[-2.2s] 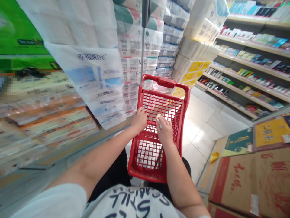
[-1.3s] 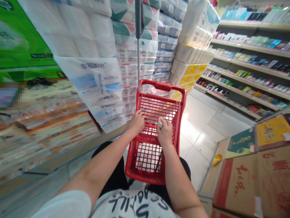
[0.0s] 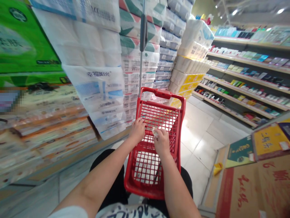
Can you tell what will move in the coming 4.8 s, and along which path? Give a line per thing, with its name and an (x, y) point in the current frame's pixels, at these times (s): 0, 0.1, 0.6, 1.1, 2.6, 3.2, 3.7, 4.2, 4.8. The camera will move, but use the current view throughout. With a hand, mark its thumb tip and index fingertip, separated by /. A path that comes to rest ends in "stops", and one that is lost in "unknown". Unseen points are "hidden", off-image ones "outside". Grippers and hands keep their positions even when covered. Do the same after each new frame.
crumpled white cloth: (155, 132) (161, 131) (152, 135) (151, 135) hidden hidden (156, 130) (160, 126) (153, 115)

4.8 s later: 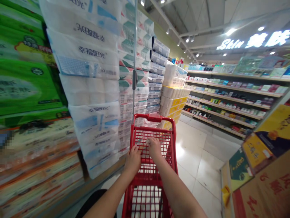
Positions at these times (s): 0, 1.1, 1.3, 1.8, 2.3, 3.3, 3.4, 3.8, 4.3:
crumpled white cloth: (149, 141) (157, 145) (160, 144) (149, 133) (149, 132) (152, 138) (150, 134) (148, 138) (151, 143)
left hand: (138, 155)/(141, 153) (140, 154)/(143, 151) (151, 154)/(155, 143) (152, 141)/(155, 136) (148, 141)/(153, 136) (151, 143)/(152, 136) (149, 142)/(150, 135) (147, 144)/(153, 138) (145, 146)/(150, 140)
right hand: (150, 145)/(146, 140) (160, 149)/(160, 141) (160, 148)/(161, 141) (161, 148)/(164, 140) (157, 153)/(155, 149) stops

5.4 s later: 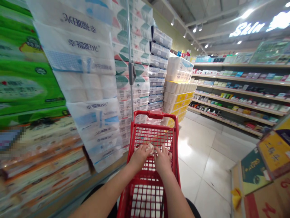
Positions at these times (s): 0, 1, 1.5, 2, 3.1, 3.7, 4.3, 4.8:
crumpled white cloth: (150, 148) (148, 152) (150, 160) (145, 146) (142, 133) (150, 137) (143, 145) (139, 149)
left hand: (144, 152)/(150, 148) (143, 158)/(150, 152) (142, 165)/(150, 158) (142, 154)/(148, 148) (140, 141)/(145, 135) (145, 142)/(152, 137) (139, 154)/(148, 148) (134, 156)/(142, 149)

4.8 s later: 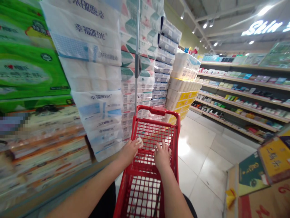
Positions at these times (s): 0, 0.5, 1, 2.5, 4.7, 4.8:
red shopping cart: (150, 162) (150, 161) (151, 161) (152, 160) hidden (147, 172)
crumpled white cloth: (140, 142) (134, 133) (137, 129) (135, 146) (113, 190) (111, 193)
left hand: (134, 149)/(142, 143) (134, 141)/(136, 135) (135, 135)/(140, 131) (134, 148)/(139, 145) unknown
right hand: (157, 149)/(156, 143) (156, 150)/(155, 143) (156, 149)/(155, 142) (149, 151)/(146, 148) (117, 196)/(108, 190) (112, 201)/(106, 191)

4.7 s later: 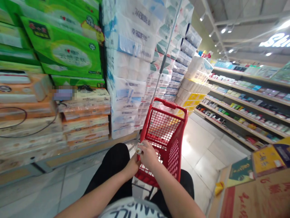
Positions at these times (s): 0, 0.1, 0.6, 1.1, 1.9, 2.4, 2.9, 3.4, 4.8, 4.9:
red shopping cart: hidden (162, 143) (161, 141) (163, 137) (175, 138) (178, 138) (179, 135) stops
crumpled white cloth: (139, 149) (138, 150) (139, 141) (148, 155) (162, 156) (162, 151) (159, 150) (160, 147) (159, 151) (161, 157)
right hand: (141, 152)/(136, 148) (139, 154)/(135, 148) (143, 143)/(138, 141) (151, 159)/(146, 155) (165, 162)/(160, 155) (164, 157)/(160, 150) (162, 161)/(157, 154) (163, 157)/(157, 149) (159, 158)/(157, 155) (160, 159)/(158, 157)

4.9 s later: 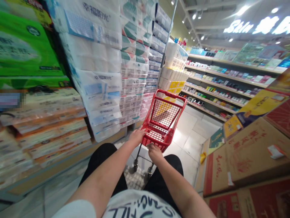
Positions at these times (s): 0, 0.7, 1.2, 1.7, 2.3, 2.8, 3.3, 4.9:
red shopping cart: (162, 123) (160, 124) (160, 123) (161, 126) (165, 124) (161, 125) (154, 125) (158, 126)
crumpled white cloth: (150, 147) (150, 147) (161, 144) (154, 144) (152, 146) hidden hidden (149, 142)
left hand: (144, 135)/(147, 134) (143, 134)/(146, 134) (143, 144)/(150, 137) (135, 140)/(144, 134) (147, 145)/(154, 139) (138, 138)/(143, 136) (146, 139)/(148, 141) unknown
right hand: (148, 149)/(147, 148) (151, 151)/(150, 150) (165, 146)/(163, 140) (156, 149)/(155, 141) (152, 153)/(149, 150) (144, 154)/(144, 153) (142, 155)/(140, 154) (152, 144)/(151, 137)

